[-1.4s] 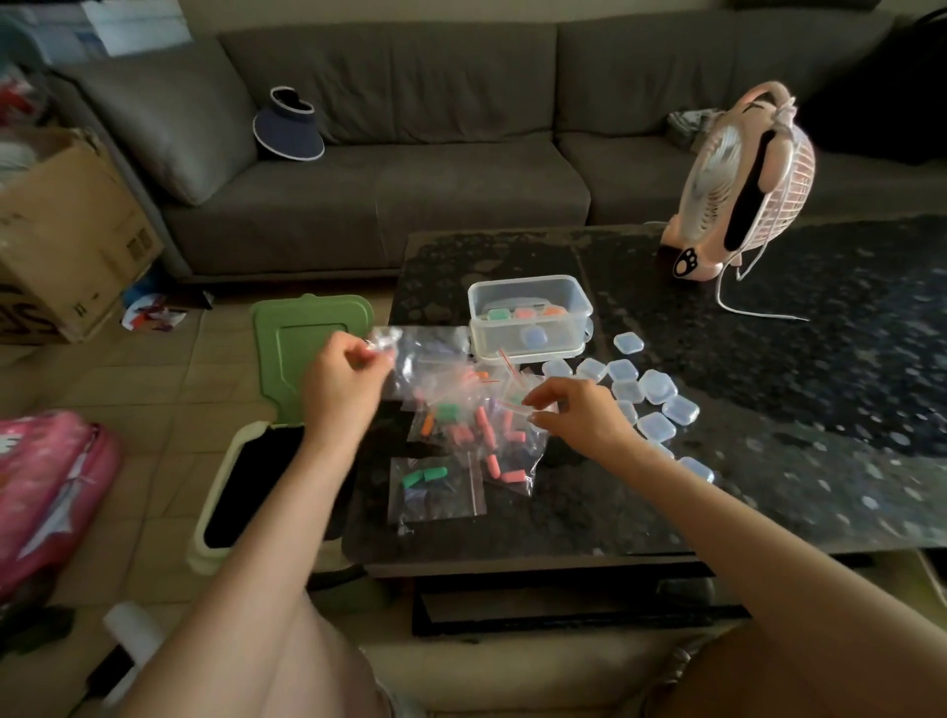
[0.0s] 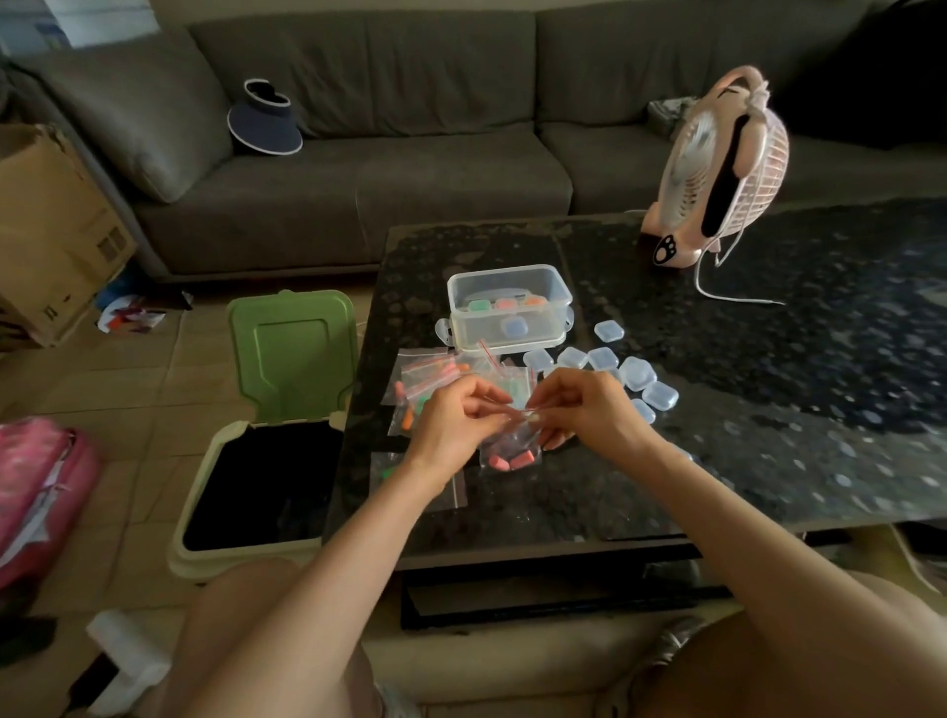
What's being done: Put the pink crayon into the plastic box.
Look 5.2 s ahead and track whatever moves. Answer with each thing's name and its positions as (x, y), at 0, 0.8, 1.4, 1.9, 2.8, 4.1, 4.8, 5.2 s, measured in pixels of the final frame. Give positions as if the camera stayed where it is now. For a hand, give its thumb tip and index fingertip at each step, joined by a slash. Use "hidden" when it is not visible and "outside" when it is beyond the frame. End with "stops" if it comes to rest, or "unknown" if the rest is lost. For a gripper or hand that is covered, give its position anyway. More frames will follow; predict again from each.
clear zip bag: (511, 443) (493, 467) (512, 471) (517, 469) (526, 458) (532, 440) (537, 389) (528, 399)
short pink crayon: (499, 463) (472, 479) (506, 484) (507, 491) (553, 468) (523, 463) (525, 454) (537, 457)
short pink crayon: (521, 460) (491, 488) (523, 498) (528, 496) (563, 453) (527, 456) (533, 448) (533, 448)
left hand: (508, 419)/(506, 403) (525, 423)/(503, 410) (524, 422)/(509, 415) (514, 415)/(504, 419) (500, 421)/(487, 440) (508, 440)/(506, 453) (491, 412)/(504, 425) (458, 363)/(510, 383)
right hand: (534, 422)/(535, 410) (527, 450)/(521, 422) (528, 433)/(537, 422) (542, 442)/(524, 430) (583, 471)/(567, 448) (571, 420)/(575, 412) (579, 365)/(586, 367) (563, 366)/(571, 371)

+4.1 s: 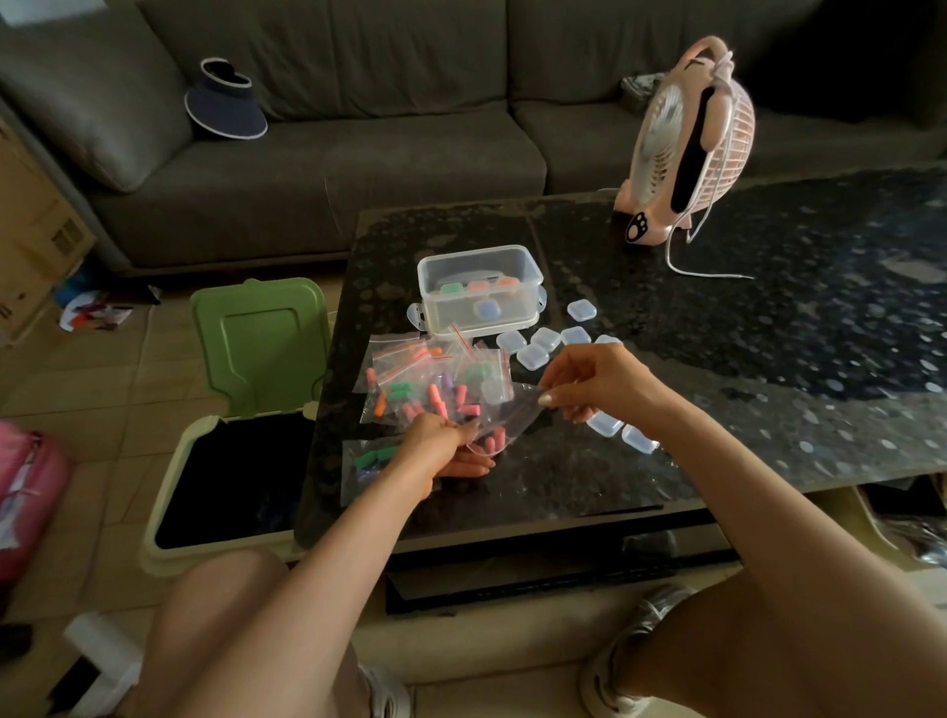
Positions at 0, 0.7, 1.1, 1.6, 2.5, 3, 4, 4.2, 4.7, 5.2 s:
clear zip bag: (505, 420) (506, 369) (497, 380) (418, 354) (415, 464) stops
short pink crayon: (490, 443) (491, 434) (492, 434) (492, 434) (492, 434) (492, 434) (492, 434) (492, 434) (521, 434) (541, 433)
short pink crayon: (500, 437) (507, 429) (507, 429) (507, 429) hidden hidden (514, 417) (494, 398) (491, 409) (486, 413)
small clear plastic case: (604, 423) (604, 423) (604, 423) (602, 421) (491, 397) (489, 400) (460, 398) (473, 399) stops
left hand: (481, 422)/(480, 435) (463, 394)/(477, 407) (421, 345)/(480, 365) (399, 369)/(396, 375) (517, 416)/(490, 377) (515, 422)/(491, 391) (476, 409)/(450, 380) (492, 411)/(463, 379) stops
right hand: (541, 399)/(545, 391) (547, 343)/(554, 346) (532, 346)/(540, 350) (554, 405)/(568, 374) (489, 380)/(491, 381) (484, 392)/(481, 396) (512, 411)/(526, 406) (490, 397)/(506, 395) (485, 411)/(490, 398) (542, 422)/(532, 416)

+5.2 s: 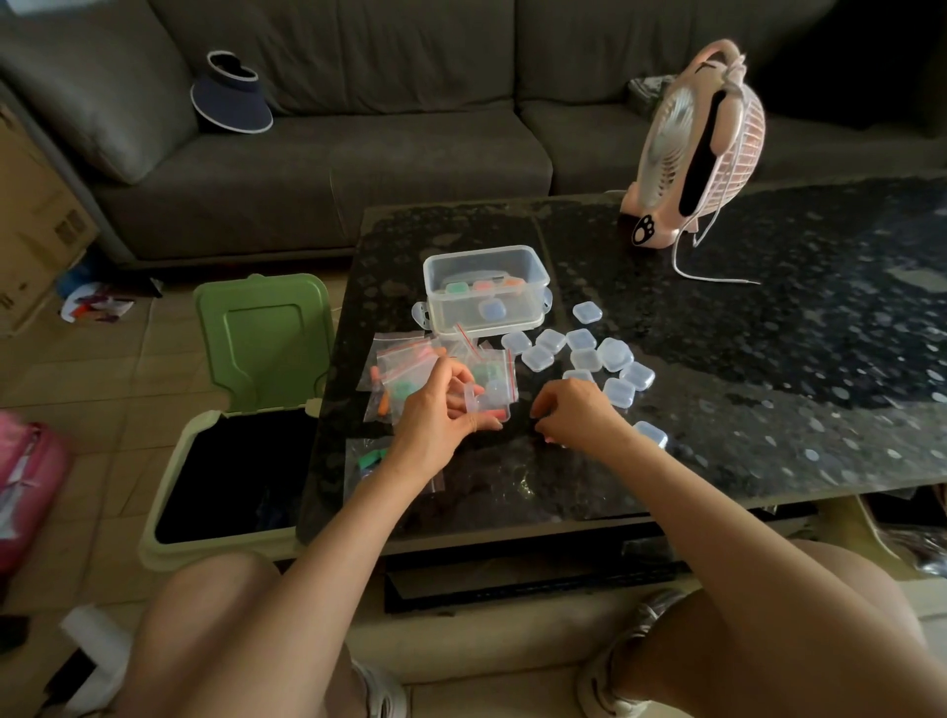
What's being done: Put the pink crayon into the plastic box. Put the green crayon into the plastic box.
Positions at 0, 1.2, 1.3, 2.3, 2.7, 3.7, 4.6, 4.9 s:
clear zip bag: (419, 465) hidden hidden (410, 451) (387, 351) hidden hidden hidden
short pink crayon: (549, 437) (483, 404) (490, 403) (476, 268) (440, 309) hidden hidden hidden
short pink crayon: (493, 415) (484, 396) (490, 394) (477, 261) (440, 303) hidden hidden hidden
small clear plastic case: (485, 401) (485, 397) (490, 397) (481, 266) (446, 307) stops
clear zip bag: (391, 466) (391, 466) (391, 466) (391, 466) (391, 466) (391, 466) (399, 464) (433, 460)
short green crayon: (368, 460) (368, 460) (368, 460) (368, 460) (368, 460) (368, 460) (404, 466) (416, 468)
left hand: (503, 418)/(470, 384) (515, 428)/(481, 379) (498, 402)/(466, 368) (410, 393)/(406, 388) (369, 329)/(371, 331) (234, 423)/(212, 418) (426, 472)/(411, 424) (465, 426)/(454, 422)
right hand: (547, 424)/(537, 418) (490, 404)/(498, 380) (495, 391)/(503, 369) (487, 262)/(501, 250) (493, 361)/(491, 354) (504, 382)/(498, 378) (500, 404)/(494, 400) (464, 424)/(464, 415)

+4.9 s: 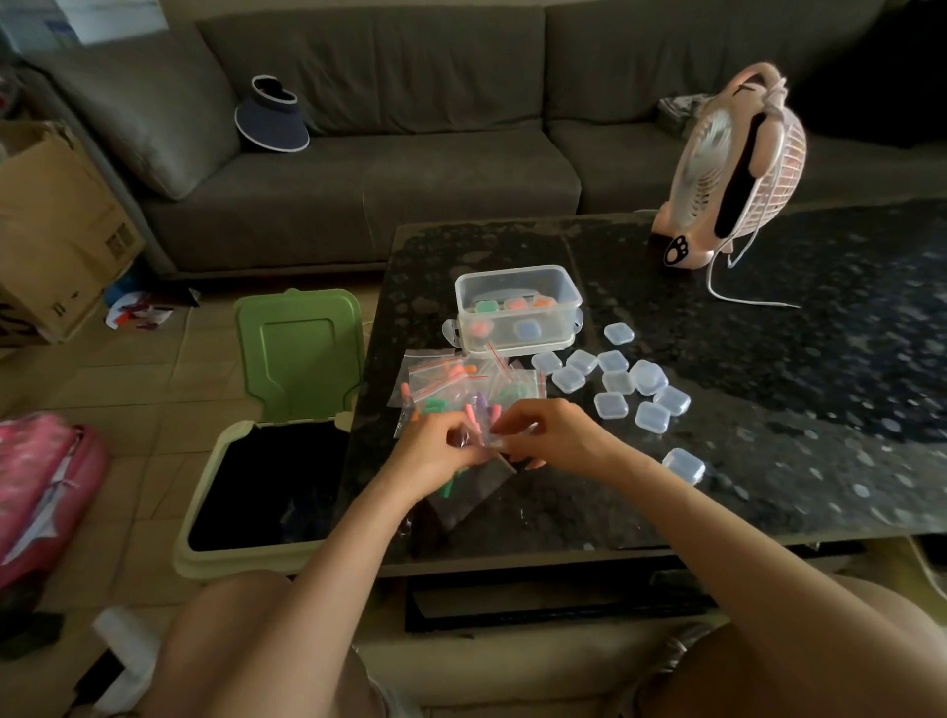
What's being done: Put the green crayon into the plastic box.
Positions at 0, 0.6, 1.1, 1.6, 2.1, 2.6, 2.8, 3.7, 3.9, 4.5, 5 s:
clear zip bag: (466, 481) (489, 474) (493, 475) (500, 475) (508, 483) (519, 476) (517, 479) (518, 482) (517, 485) (526, 453) (538, 450)
short green crayon: (447, 489) (488, 493) (494, 494) (500, 491) (510, 503) (519, 494) (520, 501) (516, 506) (516, 505) (549, 464) (560, 445)
short green crayon: hidden (485, 470) (488, 472) (487, 475) (495, 484) (506, 477) (507, 484) (507, 488) (505, 489) (527, 460) (546, 450)
left hand: (497, 447)/(486, 442) (499, 420)/(492, 407) (496, 430)/(487, 419) (509, 429)/(484, 420) (508, 435)/(505, 424) (510, 432)/(507, 427) (519, 448)/(520, 440) (521, 450)/(521, 453) (525, 464)/(520, 465) (486, 415)/(484, 430) (503, 438)/(506, 447)
right hand: (495, 445)/(495, 435) (515, 442)/(515, 430) (507, 442)/(509, 417) (509, 437)/(507, 418) (524, 443)/(529, 432) (533, 409)/(524, 433) (531, 446)/(525, 434) (548, 446)/(544, 436) (545, 450)/(539, 442) (553, 450)/(554, 432) (579, 451)/(577, 444)

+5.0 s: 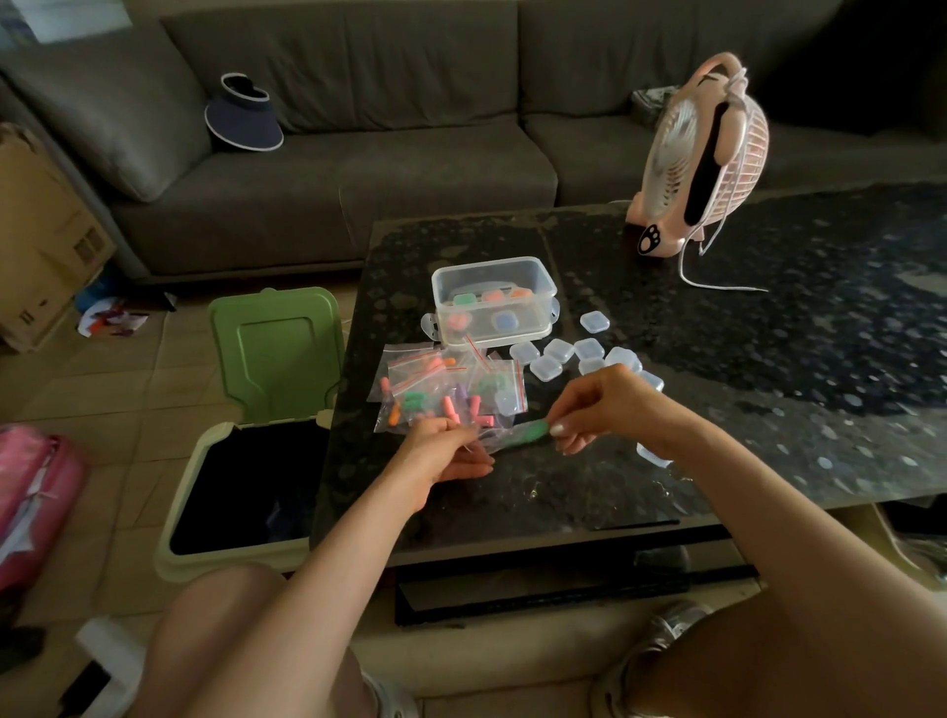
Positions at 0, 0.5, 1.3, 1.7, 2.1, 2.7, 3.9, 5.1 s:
clear zip bag: (513, 437) (525, 434) (524, 412) (453, 398) (421, 450) (424, 472) stops
short green crayon: (536, 431) (496, 469) stops
short green crayon: (522, 437) (502, 461) stops
small clear plastic case: (654, 453) (654, 453) (654, 453) (654, 453) (643, 456) (516, 409) (500, 413) (451, 400)
left hand: (482, 427)/(485, 437) (498, 436)/(501, 453) (485, 407)/(490, 423) (420, 383)/(412, 377) (392, 407)/(390, 398) (524, 451)/(502, 391) (522, 438)/(498, 395) (473, 421)/(448, 388)
right hand: (555, 436)/(553, 429) (555, 409)/(563, 408) (564, 373)/(569, 379) (619, 444)/(641, 412) (630, 456)/(636, 432) (515, 419)/(512, 388) (496, 422)/(489, 391) (487, 491)/(482, 453)

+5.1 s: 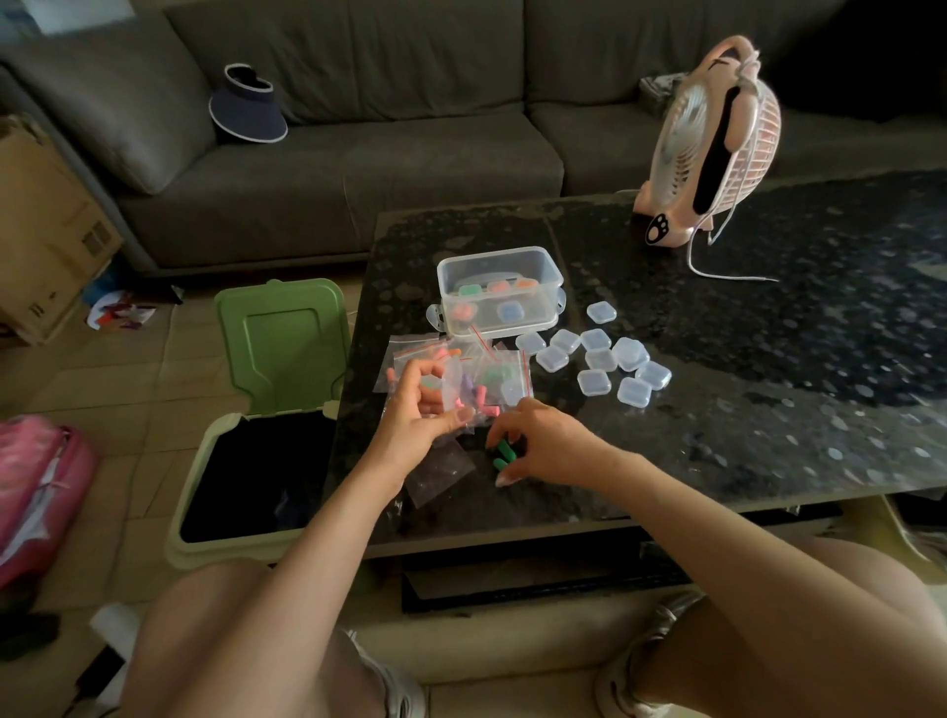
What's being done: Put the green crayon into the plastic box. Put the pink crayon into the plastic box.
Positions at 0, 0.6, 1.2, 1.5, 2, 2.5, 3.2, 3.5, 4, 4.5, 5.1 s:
clear zip bag: (434, 468) (434, 468) (434, 468) (434, 468) (434, 468) (434, 468) (440, 443) (423, 363) (312, 365) hidden hidden
short green crayon: (502, 465) (515, 414) (500, 409) (498, 406) (491, 405) (498, 401) (500, 373) (504, 317) hidden hidden hidden
short green crayon: (506, 450) (521, 409) (507, 403) (499, 400) (492, 393) (498, 390) (501, 362) (505, 308) hidden hidden hidden
small clear plastic case: (457, 388) (461, 401) (480, 404) (482, 404) (488, 395) (497, 393) (501, 367) (505, 312) hidden hidden hidden
left hand: (479, 411)/(454, 378) (484, 422)/(454, 390) (510, 433)/(482, 390) (508, 433)/(479, 393) (504, 413)/(492, 366) (507, 407)/(479, 354) (414, 416)/(401, 415) (401, 365)/(393, 368) (276, 354)/(260, 340) (247, 468)/(250, 459) (404, 370)/(399, 353)
right hand: (493, 481)/(489, 443) (516, 420)/(509, 408) (503, 413)/(491, 403) (506, 409)/(494, 380) (503, 378)/(498, 390) (501, 402)/(504, 383) (509, 369)/(505, 358) (510, 308)/(511, 311) (499, 344)/(490, 341) (486, 404)/(473, 400) (507, 392)/(500, 390)

